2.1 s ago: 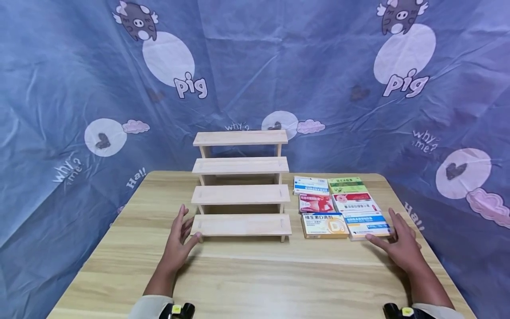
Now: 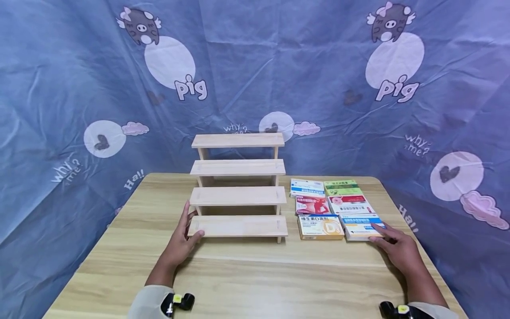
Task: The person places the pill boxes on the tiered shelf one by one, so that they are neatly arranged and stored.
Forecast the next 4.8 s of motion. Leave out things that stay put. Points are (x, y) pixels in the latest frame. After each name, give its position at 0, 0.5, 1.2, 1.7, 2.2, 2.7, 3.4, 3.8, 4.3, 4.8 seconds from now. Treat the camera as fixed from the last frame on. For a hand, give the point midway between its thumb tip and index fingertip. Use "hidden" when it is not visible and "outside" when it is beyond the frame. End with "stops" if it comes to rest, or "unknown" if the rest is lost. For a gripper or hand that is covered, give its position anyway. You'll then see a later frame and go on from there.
white, blue and yellow pill box: (363, 227) (365, 224) (368, 214) (362, 201) (349, 181) (337, 167) (320, 147) (310, 135) (289, 132) (269, 130)
right hand: (380, 230) (385, 229) (387, 219) (380, 207) (367, 187) (353, 170) (336, 149) (323, 138) (301, 133) (280, 130)

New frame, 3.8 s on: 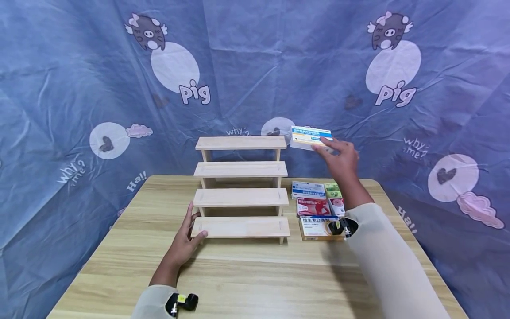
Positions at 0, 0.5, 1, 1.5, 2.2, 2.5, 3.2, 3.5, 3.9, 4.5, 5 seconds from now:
white, blue and yellow pill box: (312, 138) (292, 135) (272, 132) (256, 136) (232, 136) (227, 137) (223, 140) stops
right hand: (325, 140) (303, 136) (283, 133) (264, 136) (239, 136) (235, 136) (230, 139) (230, 139) (235, 134) (252, 143) (273, 150)

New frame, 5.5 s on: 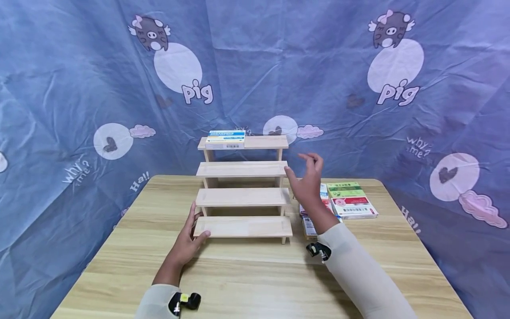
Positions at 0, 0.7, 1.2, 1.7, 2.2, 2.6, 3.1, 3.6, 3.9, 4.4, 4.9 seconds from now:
right hand: (297, 161) (326, 176) (347, 186) (360, 194) (370, 200) (377, 206) (371, 211) stops

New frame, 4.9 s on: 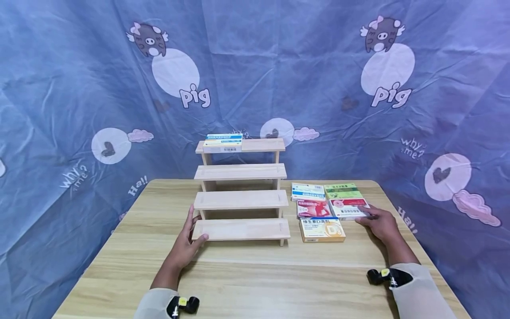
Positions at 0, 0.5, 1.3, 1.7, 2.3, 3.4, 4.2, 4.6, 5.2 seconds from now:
white pill box with red stripe: (351, 208) (352, 208) (352, 208) (352, 205) (357, 194) (342, 167) (327, 142) (321, 135) (301, 135)
right hand: (367, 213) (369, 213) (373, 212) (374, 209) (378, 200) (363, 171) (348, 144) (341, 139) (319, 137)

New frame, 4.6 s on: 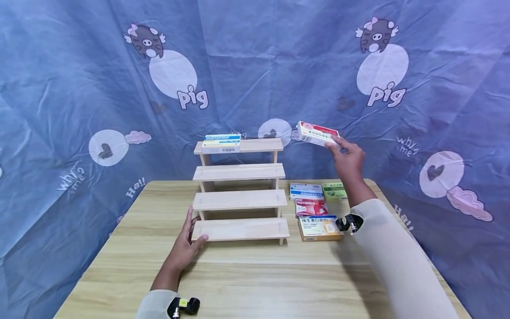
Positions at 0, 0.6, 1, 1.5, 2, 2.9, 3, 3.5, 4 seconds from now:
white pill box with red stripe: (319, 135) (298, 135) (285, 138) (273, 141) (265, 141) stops
right hand: (338, 138) (317, 136) (300, 139) (288, 141) (279, 142) (274, 142) (275, 141) (285, 141) (300, 147)

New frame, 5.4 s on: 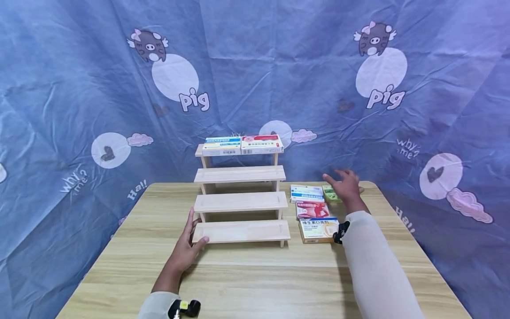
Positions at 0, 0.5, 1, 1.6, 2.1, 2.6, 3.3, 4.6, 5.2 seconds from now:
green pill box: (335, 193) (335, 193) (335, 193) (341, 192) (341, 192) (341, 193) (341, 193) (344, 188) (347, 185)
right hand: (337, 173) (345, 184) (352, 190) (353, 197) (352, 198) (353, 197) (354, 196) (357, 192) (361, 188)

